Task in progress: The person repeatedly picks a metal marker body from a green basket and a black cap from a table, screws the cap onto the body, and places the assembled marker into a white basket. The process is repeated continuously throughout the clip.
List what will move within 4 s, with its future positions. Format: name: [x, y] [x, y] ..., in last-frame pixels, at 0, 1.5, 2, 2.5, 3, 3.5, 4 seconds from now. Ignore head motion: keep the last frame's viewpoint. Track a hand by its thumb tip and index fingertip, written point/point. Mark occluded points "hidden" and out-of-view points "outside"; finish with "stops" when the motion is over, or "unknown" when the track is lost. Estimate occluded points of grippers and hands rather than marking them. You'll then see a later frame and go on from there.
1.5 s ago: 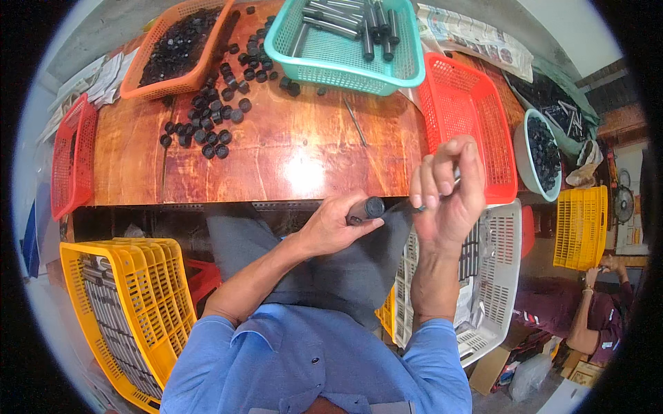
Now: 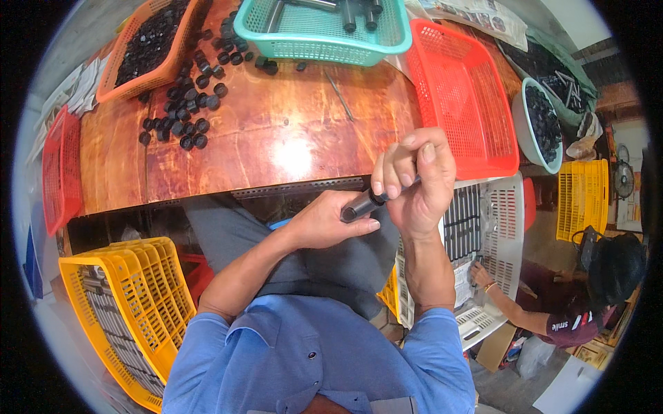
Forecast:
gray metal marker body: [359, 206] [353, 207] [355, 215] [484, 263] [409, 290] stops
small dark hand tool: [402, 186] [391, 200] hidden hidden hidden hidden hidden
left hand: [376, 226]/[366, 217] [357, 212]/[348, 201] [369, 223]/[373, 210] [327, 208]/[327, 200] [270, 204]/[266, 204] stops
right hand: [431, 146]/[408, 142] [432, 165]/[415, 150] [357, 241]/[366, 217] [481, 278]/[491, 270] [411, 301]/[415, 297] [406, 293]/[407, 290] [411, 300]/[416, 296]

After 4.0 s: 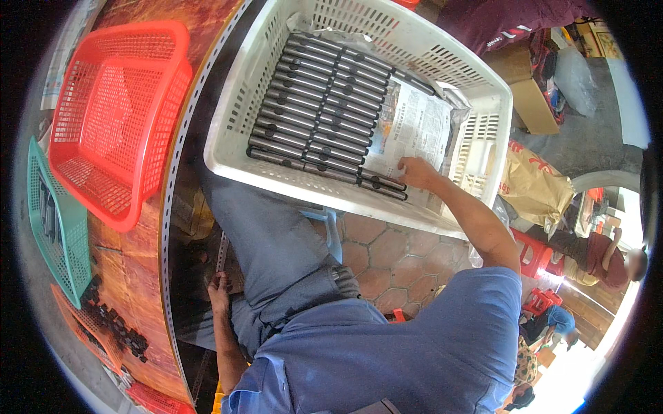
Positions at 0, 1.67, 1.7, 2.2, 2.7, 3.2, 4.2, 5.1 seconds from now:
gray metal marker body: [67, 265] [67, 265] [67, 265] [66, 237] [121, 371] [157, 327] [155, 357] [165, 338]
left hand: [223, 273]/[226, 273] [229, 241]/[230, 235] [226, 239]/[227, 232] [224, 244]/[224, 237] [155, 353]/[122, 365] [179, 310]/[171, 298] [205, 308]/[198, 285] [199, 282]/[194, 289]
right hand: [399, 182]/[401, 169] [70, 247]/[68, 246] [73, 242]/[70, 241] [71, 215]/[65, 200] [98, 331]/[97, 318] [59, 270]/[75, 286] [85, 326]/[106, 337] [105, 301]/[133, 320]

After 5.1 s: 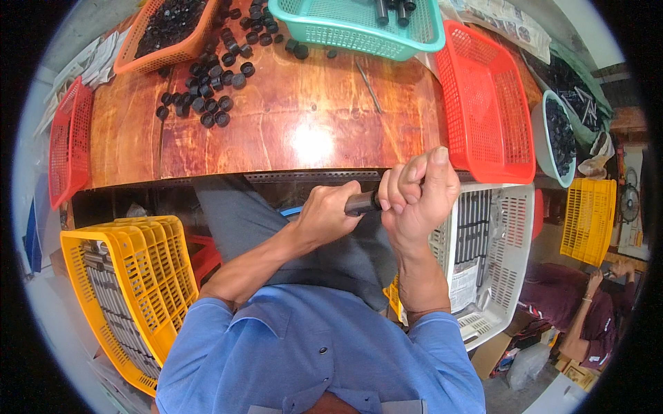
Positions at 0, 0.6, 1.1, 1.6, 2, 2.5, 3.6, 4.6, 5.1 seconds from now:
gray metal marker body: [362, 203] [382, 207] [479, 277] [419, 284] [419, 285] hidden hidden hidden hidden
gray metal marker body: [381, 11] [381, 11] [381, 11] [381, 11] [381, 11] [381, 11] [393, 12] [341, 159] [367, 203]
left hand: [364, 205]/[354, 201] [382, 212]/[389, 197] [379, 235]/[381, 216] [286, 198]/[284, 197] [288, 195]/[285, 195] [302, 205]/[298, 204] [328, 216]/[330, 209] [365, 174]/[353, 172] [385, 219]/[373, 209]
right hand: [448, 151]/[415, 177] [377, 234]/[388, 212] [470, 292]/[478, 288] [417, 293]/[419, 290] [418, 290]/[419, 286] [459, 298]/[462, 293] [406, 5]/[421, 10] [424, 175]/[405, 178] [442, 119]/[405, 136]

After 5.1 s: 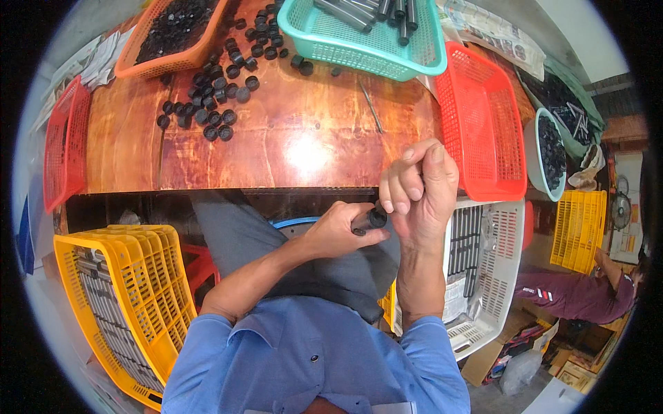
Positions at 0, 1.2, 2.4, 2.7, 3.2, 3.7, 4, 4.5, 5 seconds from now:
gray metal marker body: [369, 220] [358, 223] [462, 288] [415, 298] [410, 294] hidden hidden hidden hidden
gray metal marker body: [343, 14] [343, 14] [343, 14] [343, 14] [343, 14] [343, 14] [343, 14] [345, 13] outside
left hand: [384, 235]/[372, 225] [365, 225]/[357, 218] [368, 227]/[372, 223] [293, 206]/[290, 204] [290, 207]/[287, 205] [287, 209]/[285, 205] [240, 169]/[234, 161] [247, 157]/[241, 150] [250, 160]/[244, 152]
right hand: [446, 145]/[411, 160] [457, 184]/[430, 207] [464, 299]/[471, 294] [420, 308]/[422, 306] [416, 298]/[418, 294] [440, 298]/[444, 297] [473, 266]/[477, 261] [367, 21]/[372, 18] [400, 23]/[405, 20]

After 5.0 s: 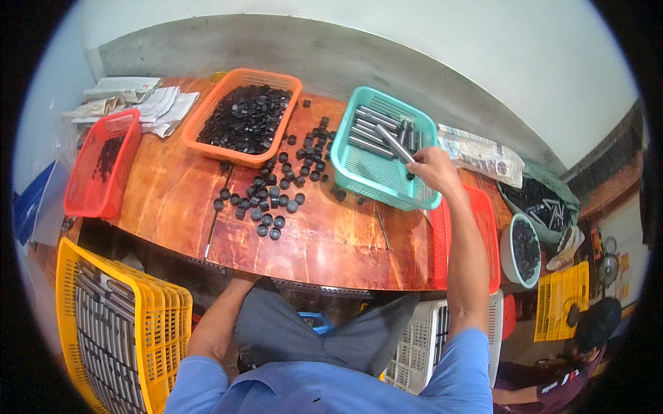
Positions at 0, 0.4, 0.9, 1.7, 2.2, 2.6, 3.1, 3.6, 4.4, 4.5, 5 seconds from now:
gray metal marker body: [396, 145] [370, 274] [367, 310] [384, 322] [383, 325] [382, 314] [362, 283] [423, 334] [408, 384] [407, 384] [413, 381]
left hand: [270, 254]/[265, 246] [347, 311]/[351, 278] [386, 318]/[376, 309] [396, 334]/[386, 326] [393, 335]/[391, 325] [378, 315]/[377, 307] [375, 279]/[375, 275] [448, 344]/[448, 326] [365, 306]/[367, 305] [363, 305]/[365, 305] [334, 296]/[335, 294]
right hand: [413, 167]/[416, 162] [385, 310]/[377, 296] [455, 293]/[440, 306] [449, 284]/[428, 296] [446, 293]/[423, 305] [445, 281]/[428, 292] [386, 311]/[394, 305] [428, 352]/[438, 343] [409, 382]/[409, 382] [410, 380]/[409, 380] [420, 382]/[421, 379]

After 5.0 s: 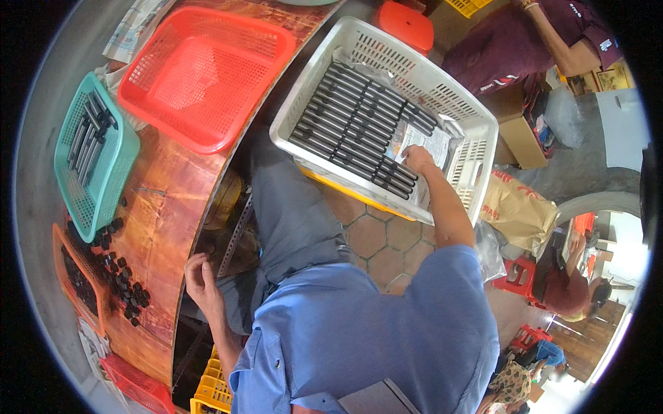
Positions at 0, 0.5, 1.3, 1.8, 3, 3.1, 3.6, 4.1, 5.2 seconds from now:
gray metal marker body: [80, 186] [80, 186] [95, 163] [126, 291] [182, 309] [180, 314] [169, 313] [159, 321] [168, 335]
black round cap: hidden hidden hidden hidden [126, 259] [130, 264] [146, 293] [153, 292] [155, 297]
small dark hand tool: hidden hidden hidden hidden hidden hidden [140, 273] [155, 274] hidden
left hand: [206, 262]/[206, 258] [204, 285]/[201, 284] [205, 275]/[200, 276] [159, 280]/[133, 268] [197, 286]/[192, 281] [194, 291]/[188, 286] [183, 293]/[177, 282] [176, 293]/[177, 278] [155, 303]/[175, 287]
right hand: [406, 160]/[404, 156] [244, 120]/[240, 108] [116, 143]/[115, 132] [162, 264]/[142, 251] [134, 260]/[122, 256] [135, 260]/[122, 259] [151, 290]/[138, 290] [160, 287]/[146, 289] [163, 292]/[145, 292]

